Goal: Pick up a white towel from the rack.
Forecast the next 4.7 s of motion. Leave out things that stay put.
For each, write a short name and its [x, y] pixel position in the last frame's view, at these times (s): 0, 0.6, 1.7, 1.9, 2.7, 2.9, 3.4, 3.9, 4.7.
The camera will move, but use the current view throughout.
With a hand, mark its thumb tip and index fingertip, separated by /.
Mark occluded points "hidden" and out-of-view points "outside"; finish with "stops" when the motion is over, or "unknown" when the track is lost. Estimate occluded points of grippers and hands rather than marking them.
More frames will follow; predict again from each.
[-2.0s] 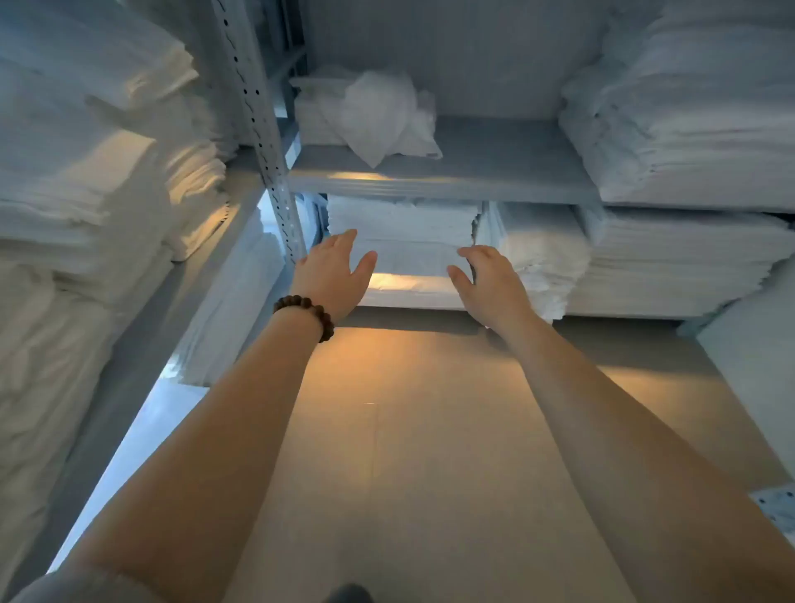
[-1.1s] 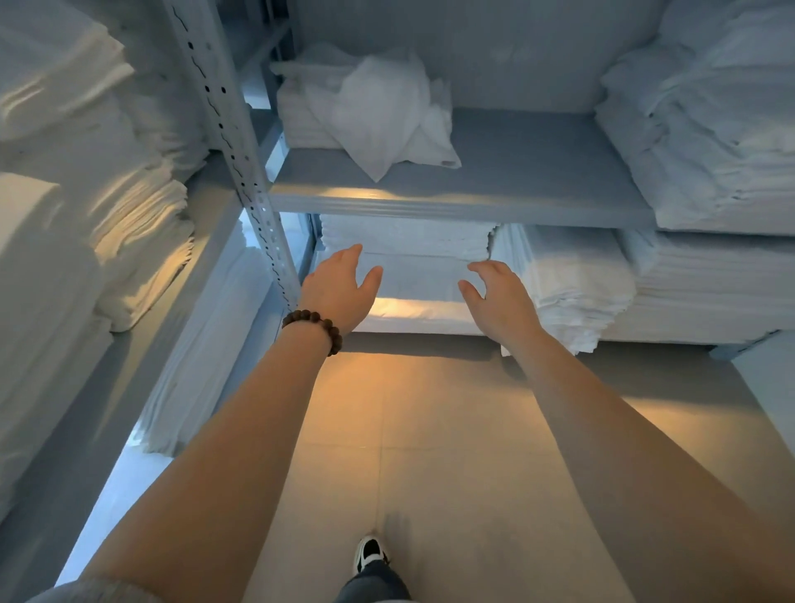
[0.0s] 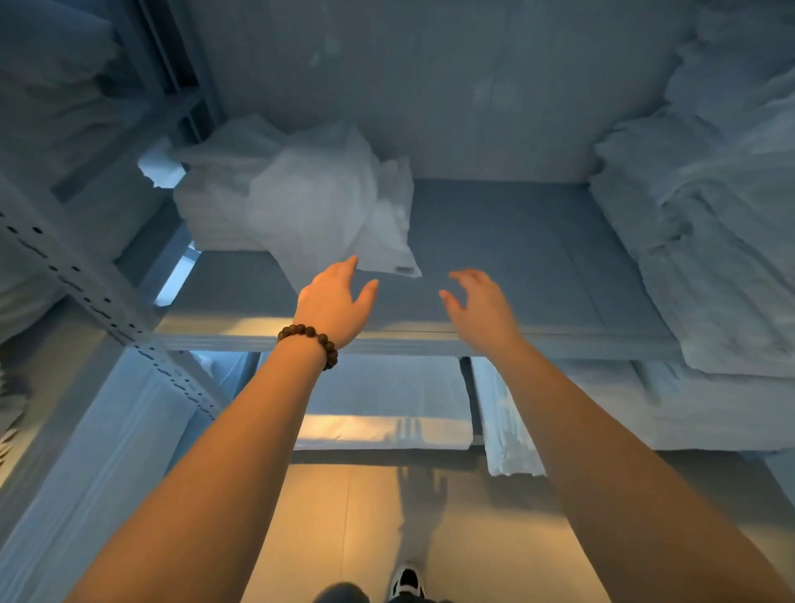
white towel: [317, 201] [317, 201] [319, 214] [320, 211] [293, 185] [288, 203] [234, 201] [292, 246] [299, 250]
crumpled white towel with tag: [238, 172] [238, 172] [234, 171] [231, 169] [203, 124] [194, 150] [101, 140] [216, 208] [296, 185]
left hand: [374, 279]/[353, 254] [354, 227]/[337, 209] [302, 201]/[283, 160] [302, 183]/[291, 163] [265, 156]/[264, 135] [240, 194]/[248, 180] [178, 165]/[187, 160] [246, 252]/[254, 223] [278, 194]/[239, 170]
right hand: [445, 291]/[453, 274] [406, 239]/[413, 228] [324, 163]/[359, 142] [326, 170]/[347, 144] [307, 142]/[299, 108] [297, 156]/[281, 126] [252, 148]/[216, 82] [308, 217]/[288, 182] [281, 185]/[299, 155]

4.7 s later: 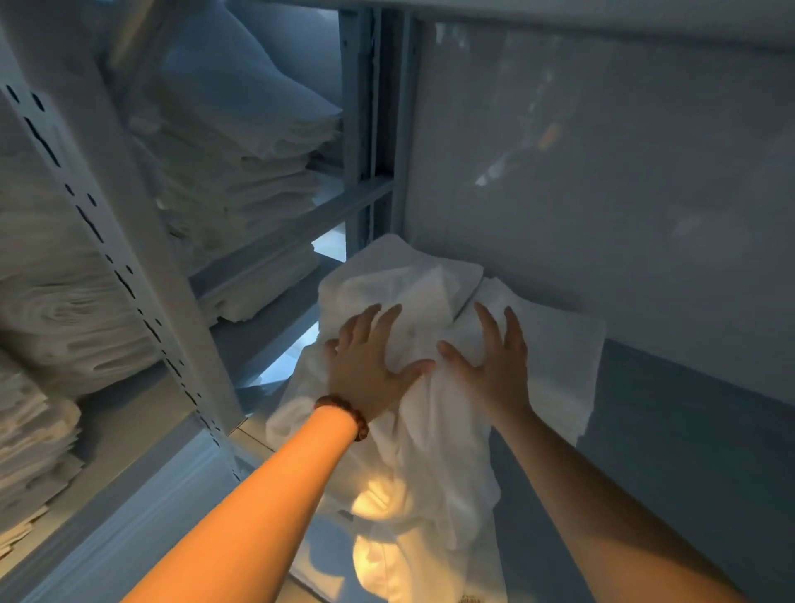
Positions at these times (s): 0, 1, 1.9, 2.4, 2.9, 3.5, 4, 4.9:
white towel: [429, 448] [477, 531] [582, 478] [559, 437] [547, 461] [560, 446] [722, 533] outside
left hand: [431, 359]/[396, 306] [527, 505]/[521, 436] [609, 359]/[583, 346] [555, 291]/[553, 289] [571, 378]/[594, 282] [559, 244]/[543, 239] outside/[770, 306] [694, 380]/[693, 386]
right hand: [439, 342]/[476, 305] [515, 471]/[520, 459] [659, 328]/[655, 313] [547, 428]/[571, 405] [588, 321]/[586, 332] [619, 369]/[619, 366] [747, 382]/[781, 362] outside

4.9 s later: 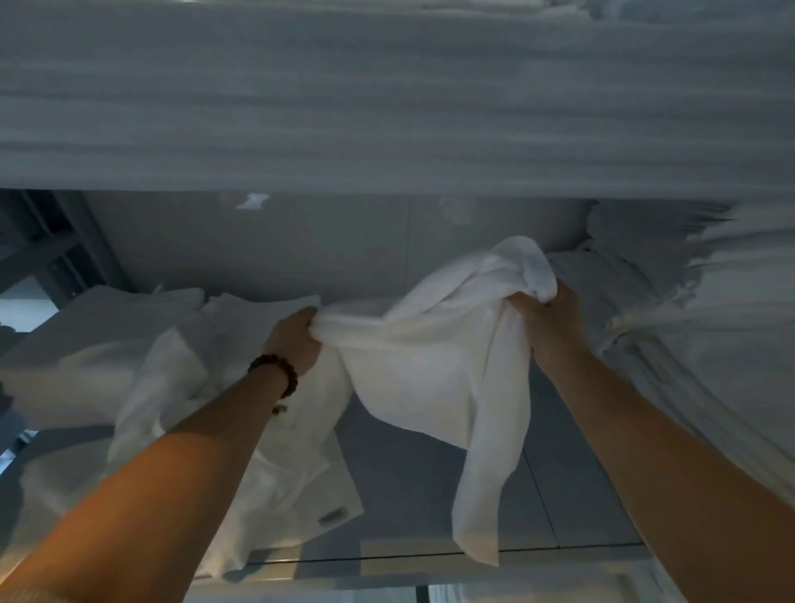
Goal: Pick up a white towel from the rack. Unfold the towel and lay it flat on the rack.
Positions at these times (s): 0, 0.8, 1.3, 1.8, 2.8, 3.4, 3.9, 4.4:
white towel: [453, 361] [460, 420] [444, 471] [434, 465] [484, 444] [454, 431] [450, 429] [462, 436]
left hand: [315, 324]/[322, 328] [407, 364]/[412, 353] [431, 447]/[429, 362] [479, 463]/[466, 402] [422, 366]/[441, 365] [415, 321]/[414, 328] [434, 327]/[455, 329] [358, 359]/[379, 353]
right hand: [510, 289]/[515, 287] [494, 370]/[507, 345] [496, 394]/[498, 397] [503, 434]/[503, 433] [608, 362]/[598, 358] [542, 324]/[536, 324] [495, 330]/[488, 332] [563, 341]/[557, 343]

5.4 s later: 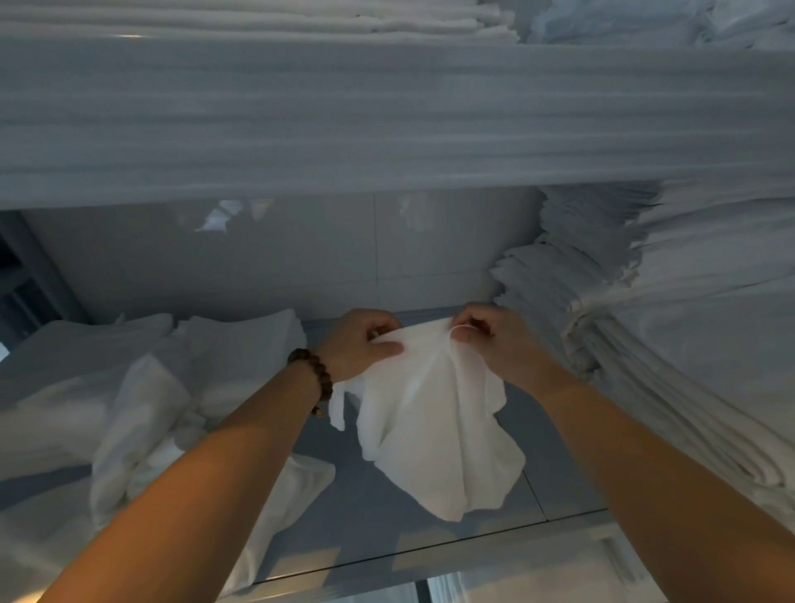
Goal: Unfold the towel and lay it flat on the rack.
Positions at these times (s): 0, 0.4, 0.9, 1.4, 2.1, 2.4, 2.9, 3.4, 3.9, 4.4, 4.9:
white towel: [432, 416] [446, 408] [435, 448] [434, 447] [390, 468] [372, 481] [365, 506] [405, 553] outside outside outside
left hand: [403, 345]/[403, 343] [350, 355]/[347, 364] [420, 351]/[441, 351] [427, 373]/[423, 381] [358, 365]/[350, 379] [314, 397]/[306, 393] [280, 372]/[297, 366] [327, 391]/[342, 386] [95, 413]/[125, 382] unknown
right hand: [455, 329]/[452, 334] [499, 330]/[499, 333] [466, 337]/[455, 328] [479, 347]/[467, 340] [362, 372]/[362, 364] [318, 385]/[328, 378] [326, 430]/[324, 419] [411, 494]/[435, 486] [432, 543]/[438, 536] [416, 534]/[430, 536] [430, 411]/[425, 406]

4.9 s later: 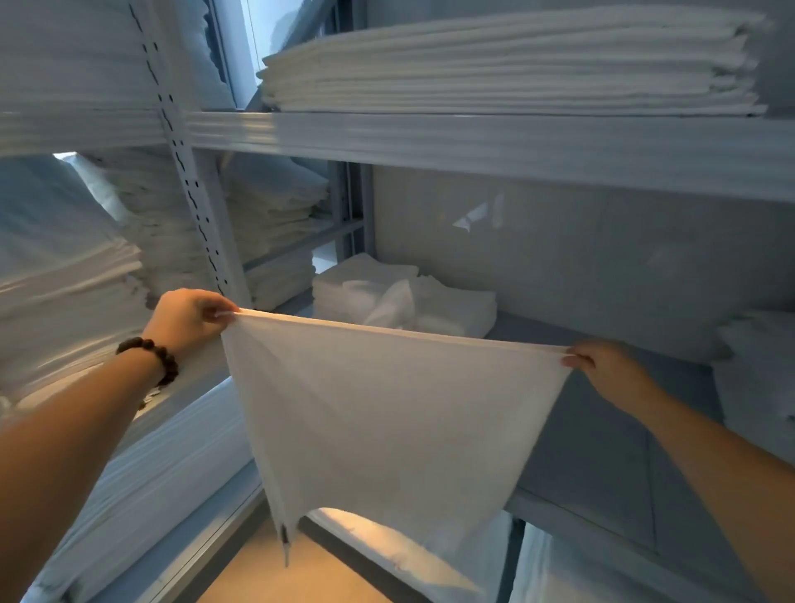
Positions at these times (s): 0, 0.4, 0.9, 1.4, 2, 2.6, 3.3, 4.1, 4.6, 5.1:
white towel: [391, 429] [417, 439] [423, 454] [415, 473] [400, 412] [392, 421] [541, 458] [575, 449] [568, 462] [562, 470]
left hand: [228, 319]/[235, 313] [267, 343]/[273, 341] [385, 352]/[389, 348] [438, 367]/[426, 359] [387, 317]/[399, 315] [352, 313]/[364, 306] [489, 335]/[496, 330] [531, 342]/[544, 333] [536, 360]/[544, 345] [558, 472]/[560, 445]
right hand: [564, 360]/[563, 360] [588, 365]/[585, 361] [468, 357]/[469, 357] [434, 352]/[427, 358] [454, 397]/[447, 366] [504, 368]/[507, 365] [686, 386]/[694, 390] [666, 376]/[661, 376] [623, 391]/[626, 376] [576, 471]/[586, 449]

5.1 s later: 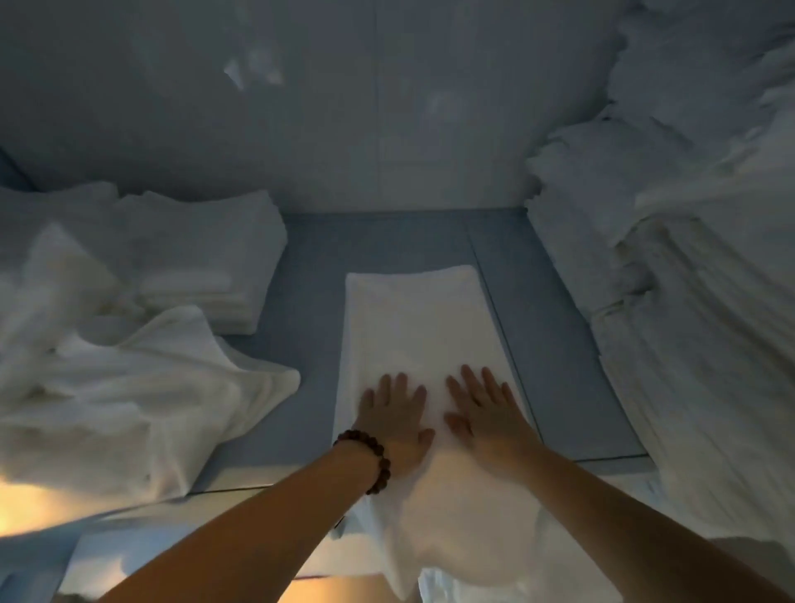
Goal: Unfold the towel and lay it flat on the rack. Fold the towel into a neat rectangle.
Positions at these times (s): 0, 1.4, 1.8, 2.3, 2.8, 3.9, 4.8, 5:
white towel: [432, 416] [430, 339] [434, 339] [433, 335] [435, 337] [444, 365] [436, 371] [435, 363]
left hand: [429, 424]/[420, 382] [356, 391]/[382, 362] [367, 430]/[379, 397] [414, 409]/[416, 395] [370, 408]/[374, 394] [395, 372]/[395, 351] [388, 321]/[382, 307] [370, 318]/[377, 304]
right hand: [448, 411]/[450, 373] [424, 410]/[423, 405] [433, 411]/[426, 406] [498, 446]/[478, 424] [530, 479]/[517, 429] [471, 391]/[470, 355] [436, 351]/[441, 316] [435, 356]/[442, 321]

